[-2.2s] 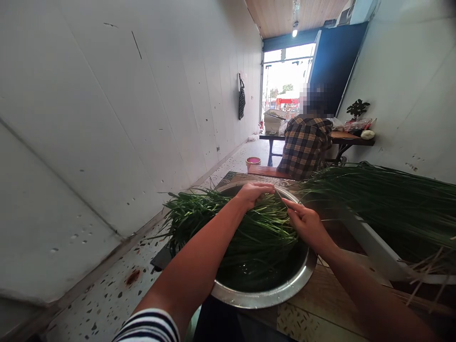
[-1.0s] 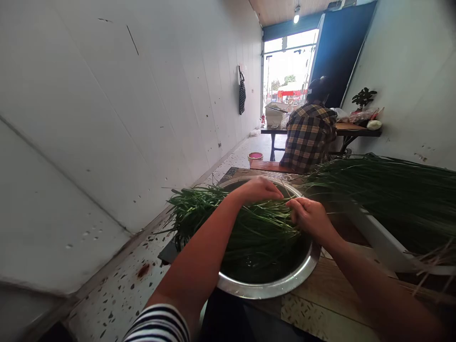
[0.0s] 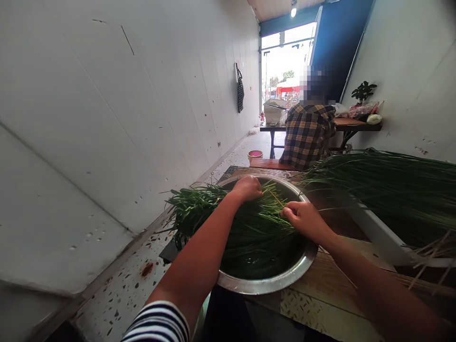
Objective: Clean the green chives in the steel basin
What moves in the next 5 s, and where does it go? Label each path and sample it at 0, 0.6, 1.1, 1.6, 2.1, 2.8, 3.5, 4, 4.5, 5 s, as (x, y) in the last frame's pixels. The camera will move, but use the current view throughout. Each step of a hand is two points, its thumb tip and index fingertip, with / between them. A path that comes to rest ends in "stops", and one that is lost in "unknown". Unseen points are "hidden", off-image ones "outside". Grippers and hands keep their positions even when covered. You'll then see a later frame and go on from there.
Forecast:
thin bamboo skewer: (281, 204) (282, 200) (282, 199) (282, 199) (282, 199) (283, 199) stops
left hand: (264, 194)/(264, 196) (271, 189)/(271, 189) (271, 188)/(272, 189) (272, 188)/(272, 188) (272, 189)/(273, 188) (272, 189)/(272, 187) (282, 199)/(286, 199) (264, 187)/(263, 186) (272, 189)/(272, 188) (276, 185)/(275, 181)

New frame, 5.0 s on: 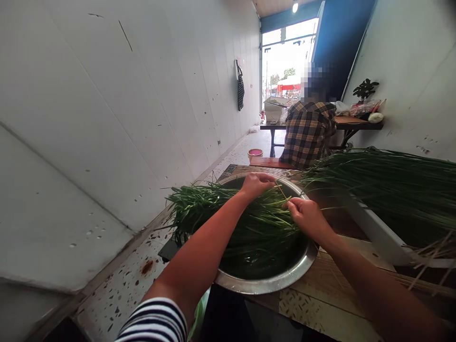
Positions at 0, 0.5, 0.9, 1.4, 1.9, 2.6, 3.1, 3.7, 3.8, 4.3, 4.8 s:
left hand: (276, 184)/(275, 180) (275, 184)/(276, 181) (277, 182)/(277, 185) (276, 181)/(276, 183) (275, 181)/(276, 182) (276, 181)/(275, 182) (276, 182)/(276, 183) (286, 195)/(289, 196) (280, 187)/(283, 190) (273, 189)/(275, 188) (277, 181)/(278, 182)

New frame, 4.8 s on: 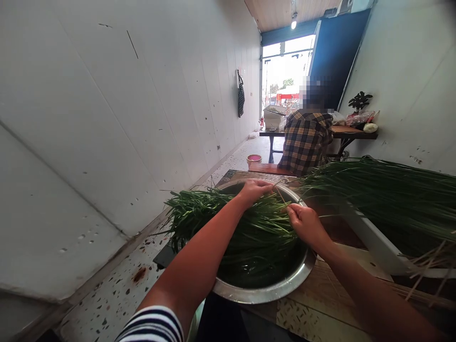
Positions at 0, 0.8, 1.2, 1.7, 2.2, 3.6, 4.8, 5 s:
left hand: (276, 187)/(276, 189) (278, 187)/(276, 188) (277, 188)/(277, 188) (269, 192)/(269, 193) (274, 201)/(274, 201) (277, 189)/(277, 188) (278, 190)/(274, 187) (278, 189)/(274, 186)

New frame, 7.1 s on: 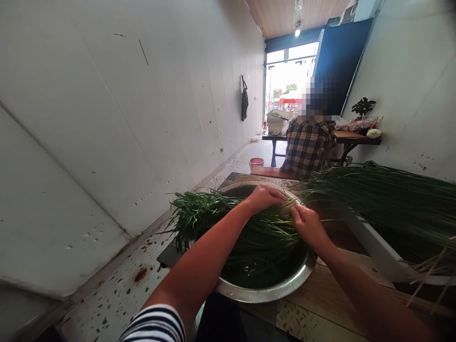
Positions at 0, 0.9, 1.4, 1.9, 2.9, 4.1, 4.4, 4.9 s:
thin bamboo skewer: (290, 203) (285, 204) (286, 204) (286, 204) (286, 204) (288, 204) (283, 211) (285, 207)
left hand: (284, 202)/(285, 198) (277, 192)/(276, 189) (276, 191)/(275, 189) (276, 192)/(276, 189) (276, 190)/(277, 189) (279, 201)/(283, 200) (265, 200)/(266, 198) (273, 193)/(275, 192)
right hand: (291, 209)/(288, 219) (288, 212)/(286, 222) (289, 211)/(290, 223) (289, 211)/(289, 222) (289, 211)/(286, 221) (290, 210)/(286, 220) (287, 218)/(287, 228) (289, 215)/(286, 224)

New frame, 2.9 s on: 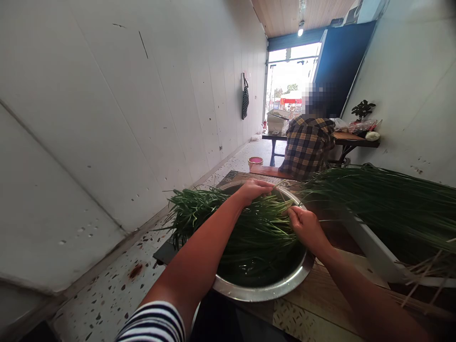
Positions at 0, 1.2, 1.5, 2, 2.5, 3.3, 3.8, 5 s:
left hand: (276, 189)/(276, 188) (279, 201)/(282, 200) (264, 199)/(265, 197) (272, 192)/(274, 191) (277, 197)/(277, 196) (277, 188)/(275, 188) stops

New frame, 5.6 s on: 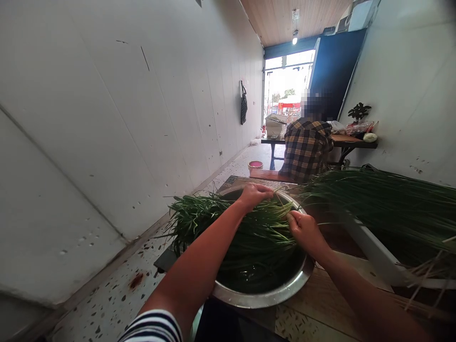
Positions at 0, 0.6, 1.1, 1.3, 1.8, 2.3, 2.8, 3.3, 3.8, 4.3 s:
right hand: (287, 215)/(290, 228) (287, 213)/(284, 223) (287, 214)/(282, 222) (287, 214)/(282, 222) (287, 215)/(282, 223) (286, 214)/(283, 224) (286, 215)/(284, 225) (286, 215)/(283, 224) (286, 215)/(285, 225) (286, 215)/(287, 226)

